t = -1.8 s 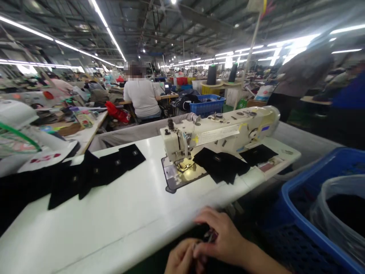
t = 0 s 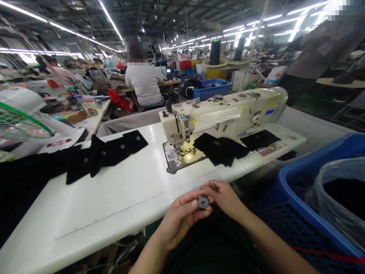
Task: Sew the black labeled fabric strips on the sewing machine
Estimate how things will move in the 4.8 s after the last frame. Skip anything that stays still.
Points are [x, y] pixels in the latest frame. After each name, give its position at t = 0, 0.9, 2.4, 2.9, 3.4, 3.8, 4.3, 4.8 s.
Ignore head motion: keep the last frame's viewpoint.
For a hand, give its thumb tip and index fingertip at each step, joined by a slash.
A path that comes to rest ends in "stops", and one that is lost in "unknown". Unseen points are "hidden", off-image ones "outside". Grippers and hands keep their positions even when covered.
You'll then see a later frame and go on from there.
black labeled fabric strip: [217, 149] [217, 149] [217, 149] [217, 149] [217, 149] [217, 149] [217, 146] [213, 177]
small metal thread snips: [214, 186] [210, 168] [212, 173] [223, 165] [233, 157] [241, 152] [230, 162] [237, 148]
right hand: [203, 185]/[204, 192] [208, 164]/[205, 164] [207, 170]/[206, 168] unknown

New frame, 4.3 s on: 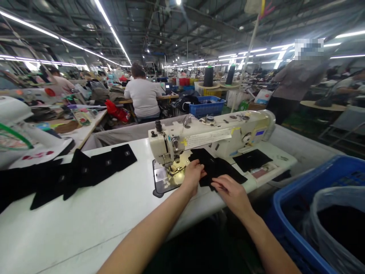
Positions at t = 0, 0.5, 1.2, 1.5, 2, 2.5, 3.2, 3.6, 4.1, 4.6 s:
black labeled fabric strip: [210, 167] [205, 205] [176, 222] [167, 220] [164, 217] [164, 209] [164, 205] stops
small metal thread snips: [222, 187] [230, 172] [206, 215] [201, 225] [194, 234] [191, 241] [187, 234] [186, 234] [185, 232] [185, 230]
right hand: [218, 181]/[214, 178] [221, 170]/[216, 172] [191, 217]/[191, 220] [187, 227]/[185, 227] [180, 230]/[179, 229] [188, 225]/[177, 222] [186, 221]/[177, 219] [188, 220]/[178, 219] [188, 219]/[177, 221] [188, 218]/[179, 222]

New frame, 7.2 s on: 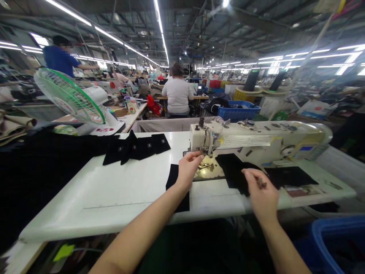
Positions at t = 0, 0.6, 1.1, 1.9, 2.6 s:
small metal thread snips: [261, 183] [241, 197] [217, 176] [214, 183] [214, 170]
left hand: [205, 156]/[201, 154] [204, 159]/[201, 162] [200, 187]/[199, 191] [201, 158]/[203, 158] [192, 184]/[198, 188]
right hand: [248, 173]/[245, 172] [230, 187]/[227, 188] [205, 171]/[204, 166] [203, 176]/[202, 173] [199, 169]/[198, 166]

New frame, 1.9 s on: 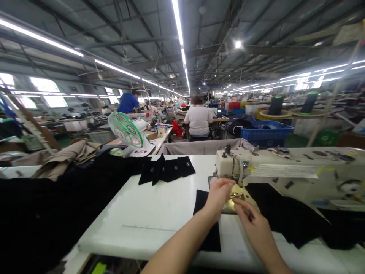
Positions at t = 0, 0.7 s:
small metal thread snips: [250, 216] [249, 200]
left hand: [232, 184]/[233, 184] [225, 213]/[232, 219]
right hand: [235, 205]/[233, 202] [232, 197]/[228, 193]

